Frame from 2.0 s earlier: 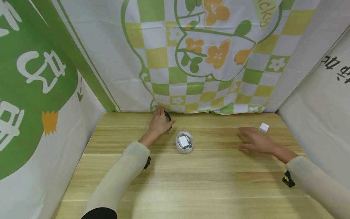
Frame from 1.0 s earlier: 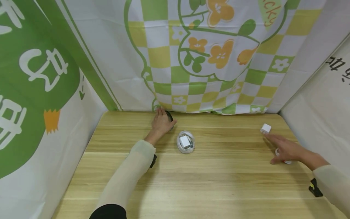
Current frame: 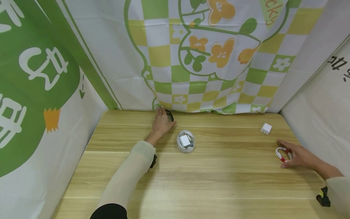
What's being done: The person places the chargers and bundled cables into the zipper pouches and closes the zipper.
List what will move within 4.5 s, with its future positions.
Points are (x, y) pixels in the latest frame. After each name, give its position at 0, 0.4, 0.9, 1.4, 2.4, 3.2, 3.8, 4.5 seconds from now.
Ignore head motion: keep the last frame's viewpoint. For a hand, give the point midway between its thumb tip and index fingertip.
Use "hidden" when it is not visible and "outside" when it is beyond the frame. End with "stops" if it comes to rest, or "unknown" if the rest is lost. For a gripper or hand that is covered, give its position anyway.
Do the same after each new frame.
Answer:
coiled white cable with red ties: (284, 155) (284, 155) (284, 155) (283, 153) (283, 152) (275, 148) (258, 141) (249, 137)
right hand: (272, 151) (273, 152) (273, 153) (272, 152) (272, 151) (264, 147) (249, 140) (241, 136)

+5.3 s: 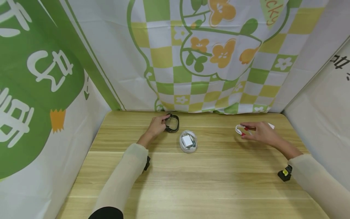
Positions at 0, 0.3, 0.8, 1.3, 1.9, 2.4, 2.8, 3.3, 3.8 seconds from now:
coiled white cable with red ties: (243, 130) (239, 128) (233, 126) (227, 125) (219, 121) (212, 118) (205, 117) (198, 114) (191, 115)
right hand: (235, 130) (231, 129) (224, 126) (219, 124) (212, 121) (205, 119) (199, 118) (192, 115) (185, 116)

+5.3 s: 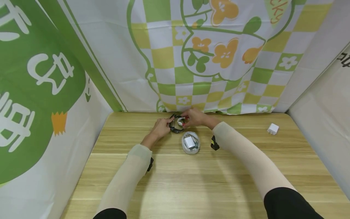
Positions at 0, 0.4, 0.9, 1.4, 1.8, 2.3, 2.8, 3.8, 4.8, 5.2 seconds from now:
right hand: (177, 122) (176, 122) (176, 123) (180, 123) (178, 123) (175, 124) (176, 124) (182, 120) (194, 120) (198, 120)

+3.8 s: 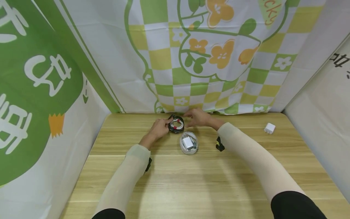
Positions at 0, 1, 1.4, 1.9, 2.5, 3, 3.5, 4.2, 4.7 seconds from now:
right hand: (180, 121) (192, 120) (196, 121) (201, 121) (210, 119) (220, 118) (230, 117) (242, 118) (249, 119)

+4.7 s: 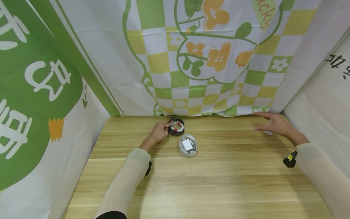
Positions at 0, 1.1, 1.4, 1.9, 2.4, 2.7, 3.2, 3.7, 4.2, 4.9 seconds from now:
white cube charger: (268, 132) (268, 132) (268, 129) (269, 129) (268, 130) (269, 130) (267, 130) (260, 128) (253, 126) (244, 124)
right hand: (248, 121) (256, 125) (257, 127) (257, 128) (257, 129) (257, 129) (255, 129) (250, 128) (244, 126) (234, 125)

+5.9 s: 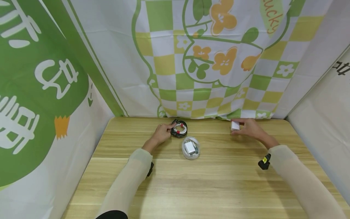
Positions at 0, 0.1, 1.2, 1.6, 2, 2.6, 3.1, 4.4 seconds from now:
white cube charger: (235, 126) (234, 125) (219, 123) (215, 123) (211, 123) (203, 124) (197, 124) (187, 126)
right hand: (226, 126) (225, 126) (210, 124) (206, 124) (202, 125) (195, 126) (189, 125) (178, 127)

